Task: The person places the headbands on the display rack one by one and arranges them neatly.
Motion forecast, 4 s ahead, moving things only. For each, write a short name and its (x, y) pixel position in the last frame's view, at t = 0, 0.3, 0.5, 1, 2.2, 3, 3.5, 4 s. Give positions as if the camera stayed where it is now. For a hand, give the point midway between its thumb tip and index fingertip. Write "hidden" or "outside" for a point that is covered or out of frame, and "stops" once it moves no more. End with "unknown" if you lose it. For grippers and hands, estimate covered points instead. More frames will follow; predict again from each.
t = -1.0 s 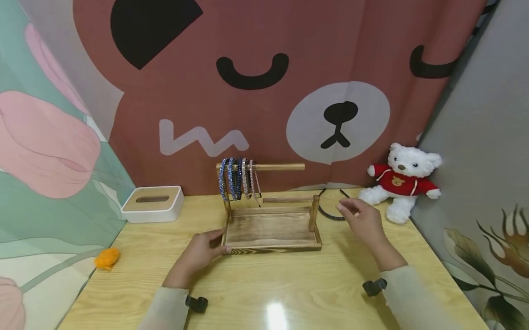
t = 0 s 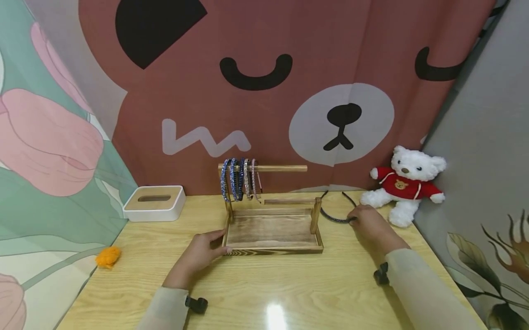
dark navy toothed headband: (338, 216) (339, 217) (339, 214) (346, 198) (362, 175) (325, 164) (283, 168) (267, 175)
right hand: (351, 221) (351, 222) (349, 219) (354, 201) (368, 169) (331, 160) (288, 164) (270, 166)

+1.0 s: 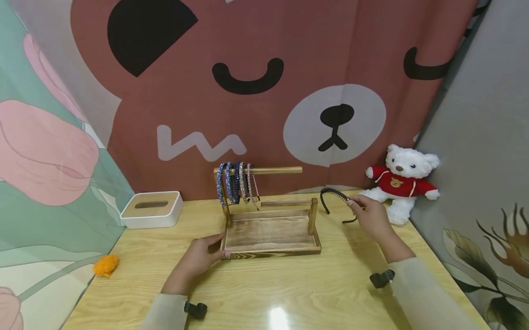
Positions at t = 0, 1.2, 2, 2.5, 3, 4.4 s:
dark navy toothed headband: (339, 197) (352, 173) (317, 164) (277, 169) (262, 176) (257, 183)
right hand: (350, 200) (362, 169) (325, 160) (283, 165) (265, 168) (271, 187)

